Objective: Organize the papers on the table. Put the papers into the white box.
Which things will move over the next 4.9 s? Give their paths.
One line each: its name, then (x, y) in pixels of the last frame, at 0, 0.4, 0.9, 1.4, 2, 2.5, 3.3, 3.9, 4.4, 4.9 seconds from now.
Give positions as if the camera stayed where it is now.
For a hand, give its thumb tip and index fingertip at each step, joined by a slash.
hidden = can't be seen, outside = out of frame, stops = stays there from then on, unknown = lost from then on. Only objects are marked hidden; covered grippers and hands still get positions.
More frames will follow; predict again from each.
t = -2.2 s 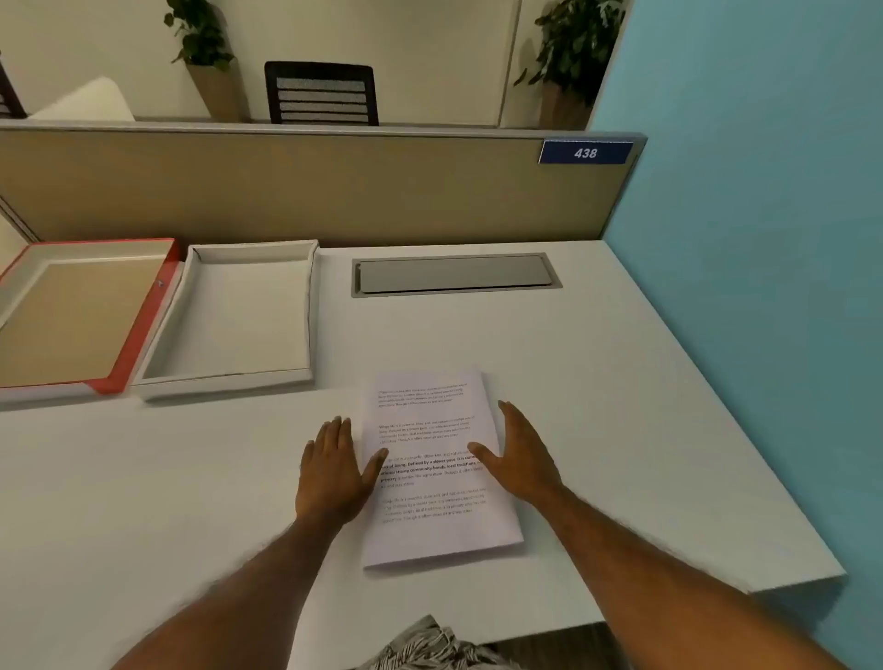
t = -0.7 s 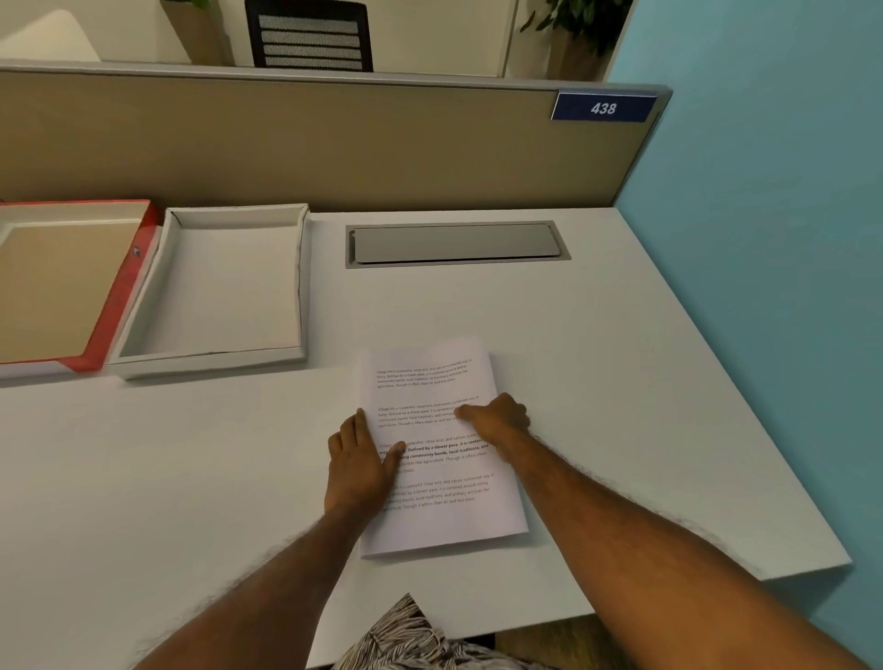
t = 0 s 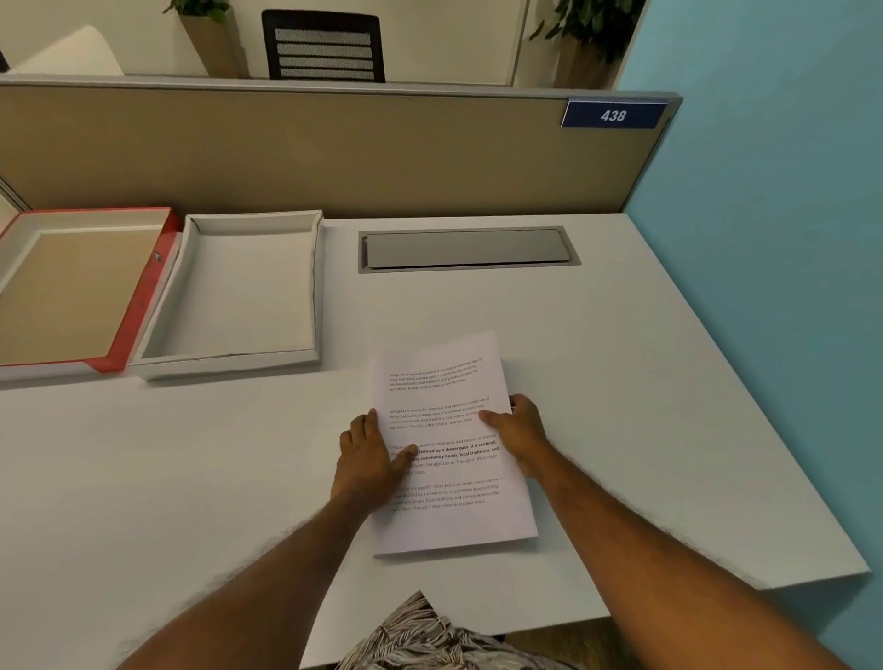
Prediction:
stack of printed papers: (448, 442) (442, 423) (463, 352) (448, 365) (449, 370) (447, 369) (447, 366) (393, 400) (301, 354) (239, 293)
left hand: (414, 441)/(370, 410) (402, 408)/(394, 403) (412, 352)/(389, 345) (399, 356)/(377, 341) (347, 289)/(382, 298) (393, 367)/(375, 347) (383, 338)/(376, 364) (310, 365)/(324, 398) (218, 317)/(240, 354) (156, 254)/(186, 283)
right hand: (479, 416)/(489, 409) (478, 395)/(490, 376) (506, 356)/(523, 330) (490, 364)/(509, 337) (542, 282)/(523, 306) (490, 367)/(503, 348) (494, 344)/(496, 344) (455, 359)/(444, 385) (369, 310)/(361, 341) (303, 253)/(296, 276)

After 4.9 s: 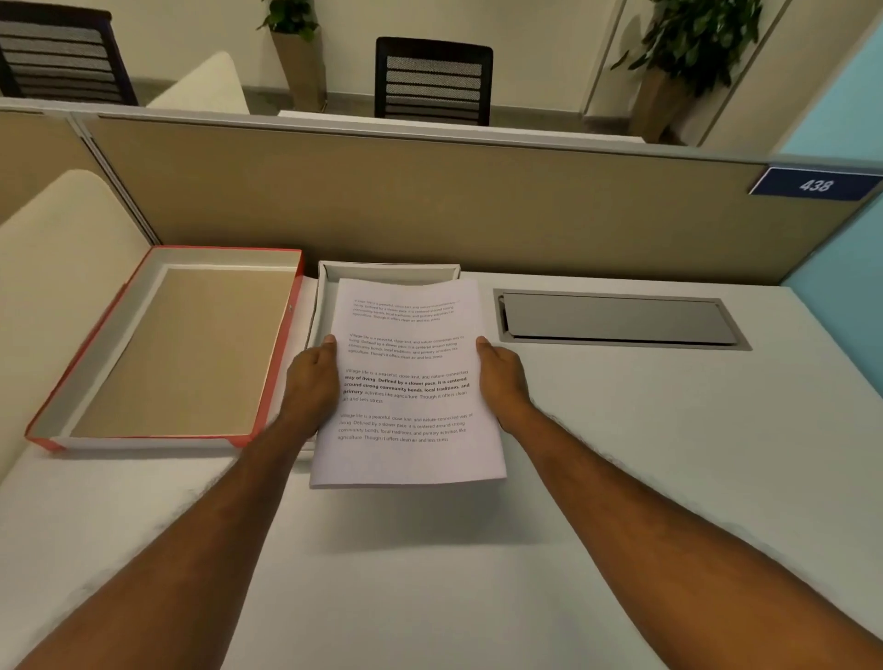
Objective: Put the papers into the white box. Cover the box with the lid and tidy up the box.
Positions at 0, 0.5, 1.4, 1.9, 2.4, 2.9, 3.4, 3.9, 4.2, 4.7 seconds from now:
stack of printed papers: (407, 378) (380, 338) (383, 351) (375, 364) stops
orange-edged box lid: (186, 347) (186, 347) (186, 347) (186, 347) (186, 347) (186, 347) (186, 347) (191, 346) (182, 342) (159, 317)
left hand: (329, 331)/(348, 360) (323, 304)/(326, 332) (351, 346)/(334, 341) (376, 390)/(358, 353) (348, 449)/(320, 396) (228, 448)/(188, 417) (129, 418)/(30, 446) (131, 418)/(15, 442) (110, 419)/outside (105, 401)/(72, 401)
right hand: (481, 337)/(466, 360) (445, 309)/(438, 331) (411, 350)/(428, 341) (401, 391)/(423, 343) (368, 459)/(396, 393) (296, 476)/(314, 406) (227, 439)/(243, 387) (222, 433)/(246, 401) (208, 431)/(244, 384) (247, 393)/(251, 365)

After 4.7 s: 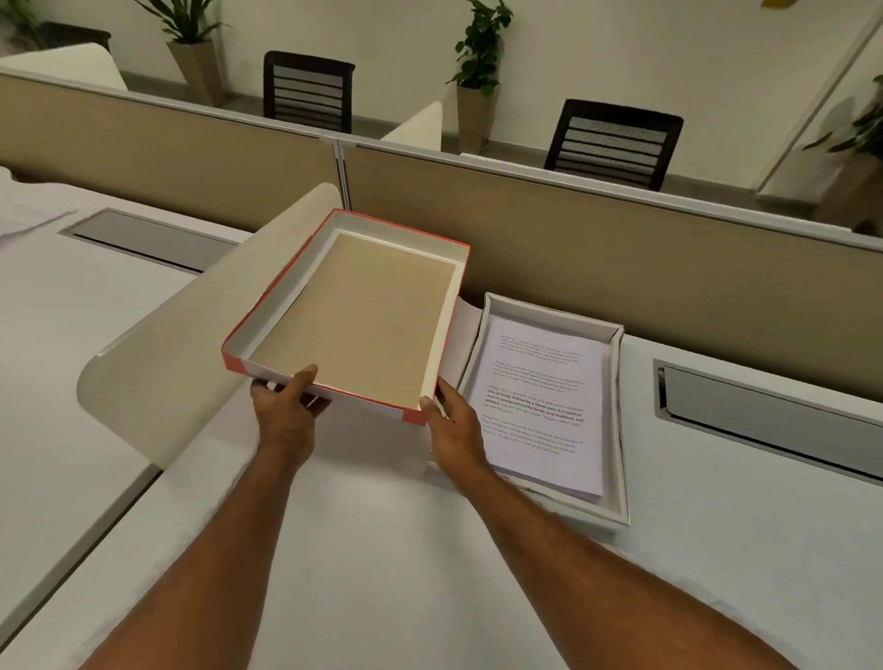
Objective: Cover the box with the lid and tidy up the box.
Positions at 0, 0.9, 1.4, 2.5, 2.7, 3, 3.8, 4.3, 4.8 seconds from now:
orange-edged box lid: (356, 312) (470, 250) (486, 300) (533, 374) (535, 376) (533, 381) (538, 395) (535, 397) (527, 401)
left hand: (314, 372)/(288, 364) (462, 378)/(405, 320) (446, 399)/(399, 356) (444, 408)/(434, 391) (446, 412)/(436, 393) (444, 411)/(434, 392) (454, 445)/(443, 422) (473, 409)/(454, 381) (485, 379)/(466, 356)
right hand: (424, 398)/(428, 374) (450, 266)/(456, 280) (520, 341)/(536, 322) (623, 432)/(632, 424) (627, 441)/(624, 425) (617, 460)/(624, 436) (620, 489)/(624, 467) (602, 424)/(625, 400) (611, 389)/(618, 381)

